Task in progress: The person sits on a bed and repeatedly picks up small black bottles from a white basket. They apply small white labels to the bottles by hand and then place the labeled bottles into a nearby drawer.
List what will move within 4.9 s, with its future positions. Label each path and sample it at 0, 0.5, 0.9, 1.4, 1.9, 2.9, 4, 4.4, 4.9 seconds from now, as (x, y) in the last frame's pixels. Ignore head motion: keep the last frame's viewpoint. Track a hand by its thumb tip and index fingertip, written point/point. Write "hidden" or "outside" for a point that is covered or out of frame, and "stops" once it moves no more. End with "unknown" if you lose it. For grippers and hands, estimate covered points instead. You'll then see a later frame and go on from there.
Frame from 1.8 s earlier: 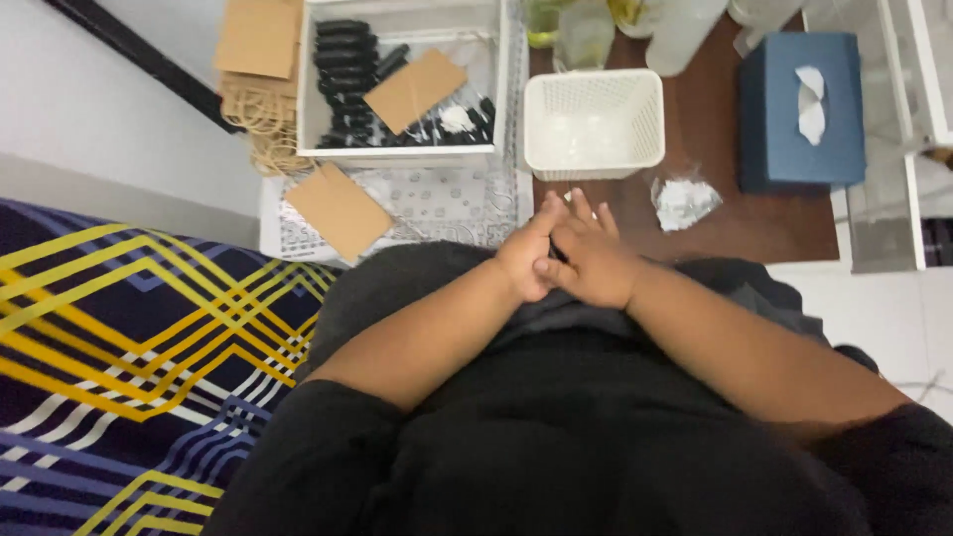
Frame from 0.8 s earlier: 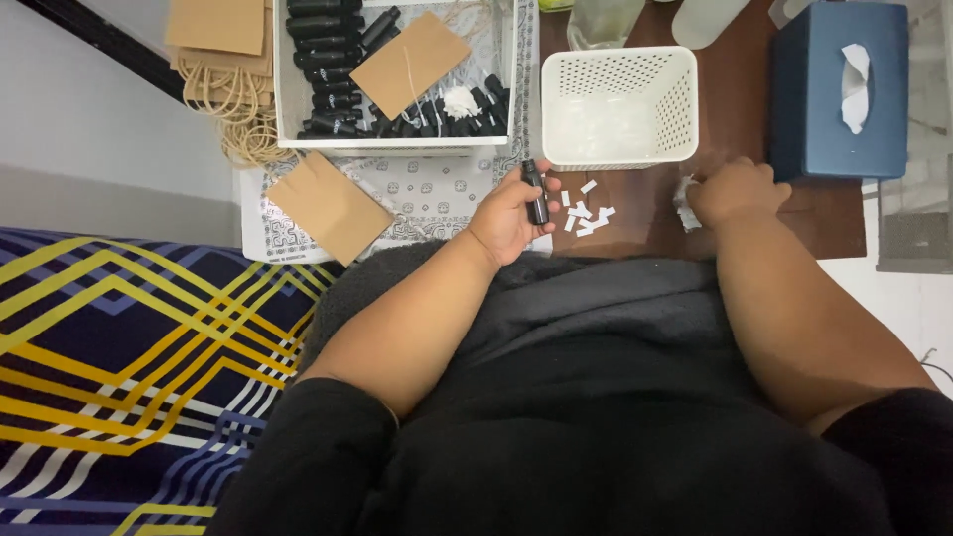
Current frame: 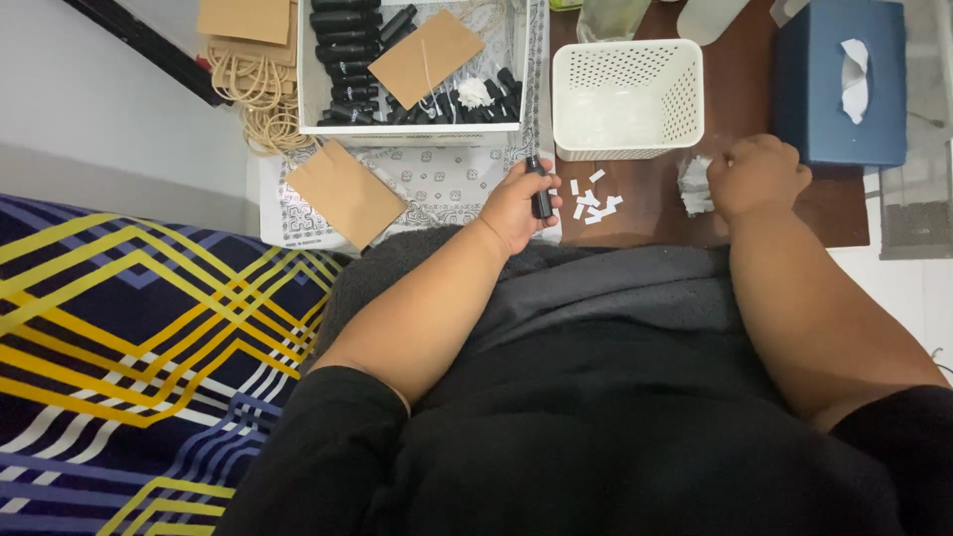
small black bottle: (539, 188) (543, 216) (542, 221) (556, 219) (562, 214) (569, 213) stops
small white lettered label: hidden (750, 153) (740, 153) (604, 197) (584, 196) (590, 195) (590, 194) (588, 203) (591, 193)
left hand: (549, 179)/(548, 167) (560, 206)/(558, 196) (558, 210)/(556, 200) (578, 207)/(577, 197) (590, 203)/(587, 197) stops
right hand: (724, 155)/(725, 156) (738, 149)/(735, 147) (737, 158)/(747, 148) (603, 202)/(611, 182) (584, 204)/(586, 191) (596, 205)/(598, 194) (593, 203)/(593, 192) (585, 215)/(590, 200) (593, 206)/(590, 185)

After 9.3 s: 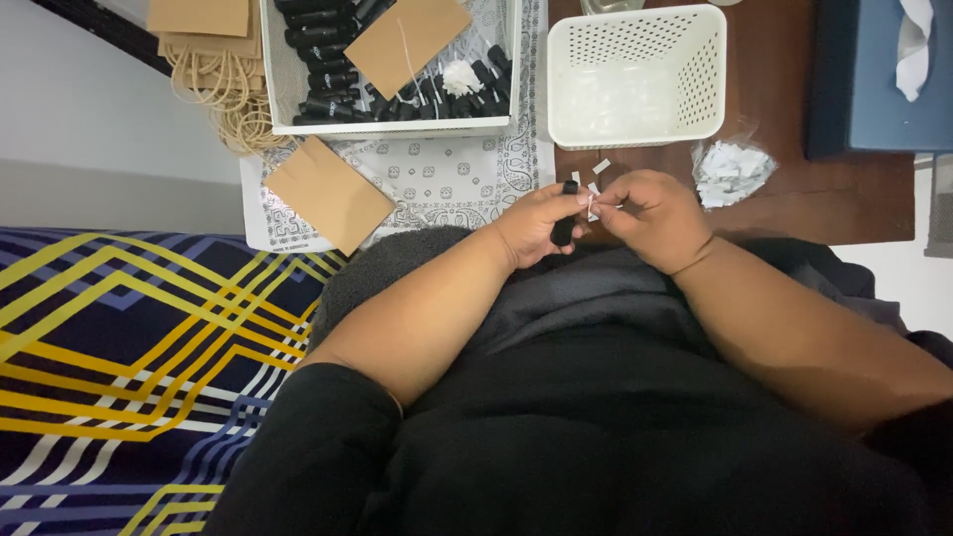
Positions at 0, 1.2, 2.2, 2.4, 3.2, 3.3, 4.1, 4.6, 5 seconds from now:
small black bottle: (566, 213) (588, 238) stops
small white lettered label: (591, 199) (602, 235) (597, 239) stops
left hand: (592, 200)/(589, 197) (583, 220)/(580, 213) (585, 244)/(596, 216) (585, 246)/(594, 219) (587, 247)/(592, 220) (587, 245)/(592, 221) (586, 241)/(592, 218) (586, 246)/(592, 223) (583, 241)/(596, 202)
right hand: (594, 208)/(597, 201) (606, 246)/(615, 226) (605, 231)/(610, 225) (601, 233)/(608, 229) (601, 227)/(606, 223) (601, 229)/(606, 225) (597, 229)/(604, 225) (591, 245)/(601, 228) (597, 222)/(596, 229)

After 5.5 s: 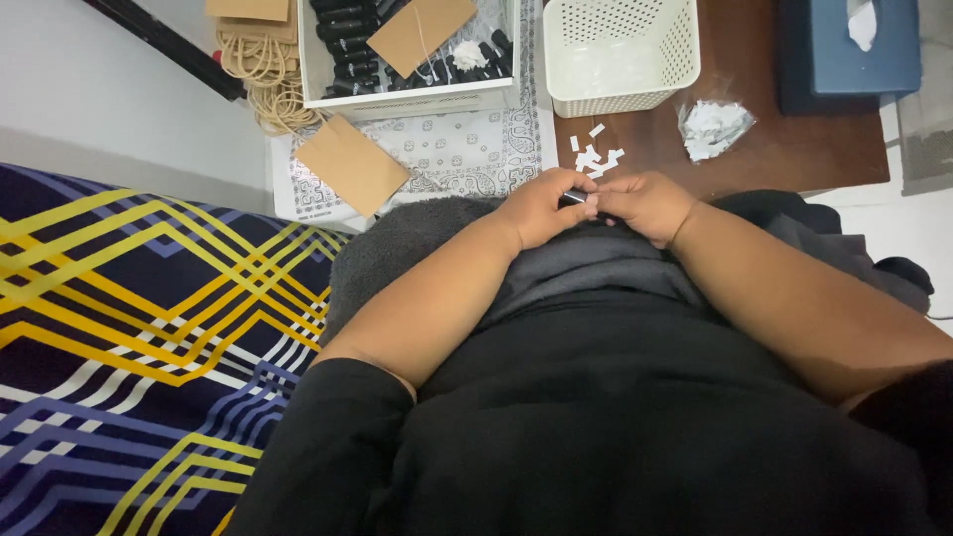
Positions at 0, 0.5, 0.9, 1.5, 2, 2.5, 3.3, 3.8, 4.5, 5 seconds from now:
small black bottle: (582, 198) (585, 165) (585, 143) (605, 162) (773, 91) outside hidden hidden hidden hidden
left hand: (592, 209)/(593, 187) (588, 176)/(579, 160) (580, 150)/(573, 143) (591, 166)/(591, 158) (506, 143)/(518, 138) (494, 132)/(502, 126) (489, 139)/(498, 134) (493, 132)/(496, 127) (325, 99)/(332, 85) (337, 95)/(339, 94)
right hand: (588, 200)/(589, 196) (599, 156)/(605, 128) (566, 139)/(575, 148) (614, 170)/(588, 145) (762, 102)/(790, 64) outside outside outside (741, 152)/(743, 144) (738, 157)/(736, 153)

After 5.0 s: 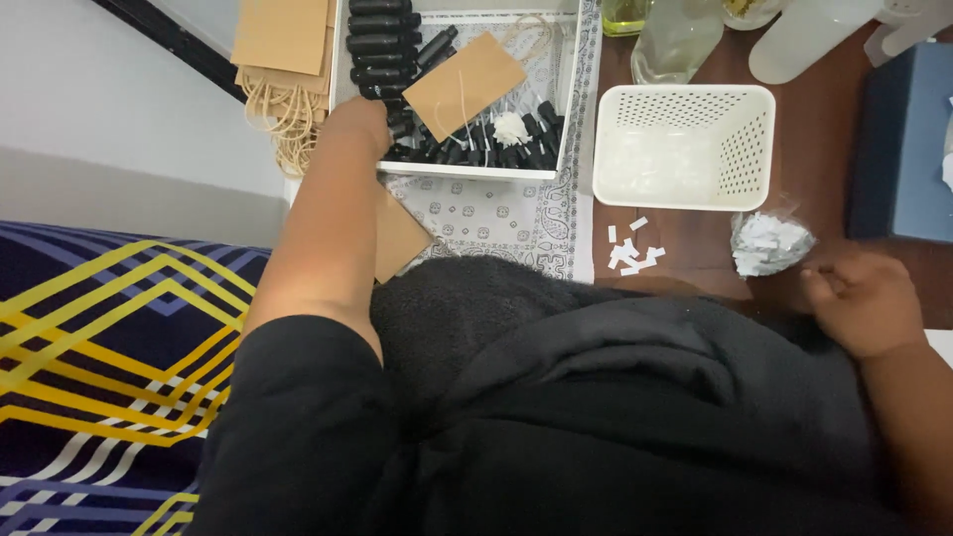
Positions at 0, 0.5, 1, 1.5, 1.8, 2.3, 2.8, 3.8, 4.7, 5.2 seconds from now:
small black bottle with white logo: hidden (497, 144) (640, 272) (662, 270) (657, 271) (652, 268) (845, 253) outside outside hidden
left hand: (374, 138)/(377, 133) (480, 132)/(517, 141) (636, 272)/(640, 240) (648, 275)/(668, 242) (643, 266)/(654, 239) (637, 268)/(652, 242) (590, 250)/(590, 219) (514, 214)/(514, 197) stops
right hand: (811, 272)/(810, 266) (796, 261)/(800, 249) (644, 282)/(648, 249) (678, 271)/(668, 249) (648, 277)/(646, 263) (678, 260)/(654, 255) (856, 252)/(828, 241) outside outside outside

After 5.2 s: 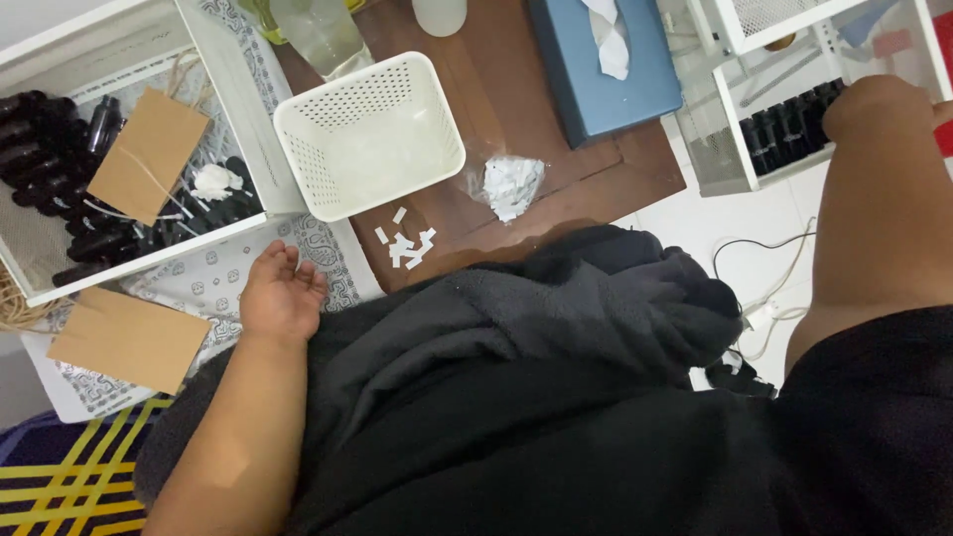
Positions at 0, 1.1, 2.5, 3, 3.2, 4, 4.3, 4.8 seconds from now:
small black bottle: hidden hidden hidden (395, 298) (410, 293) (342, 272) stops
left hand: (284, 257)/(279, 245) (179, 239)/(180, 226) (63, 176)/(62, 170) (364, 287)/(364, 259) (399, 291)/(404, 267) (336, 263)/(347, 255) (335, 268)/(358, 247) (334, 269)/(357, 248)
right hand: (843, 119)/(859, 122) (726, 126)/(713, 126) (507, 254)/(509, 254) (408, 305)/(395, 278) (416, 319)/(410, 289) (518, 165)/(526, 154) (504, 186)/(519, 172) (520, 175)/(529, 161)

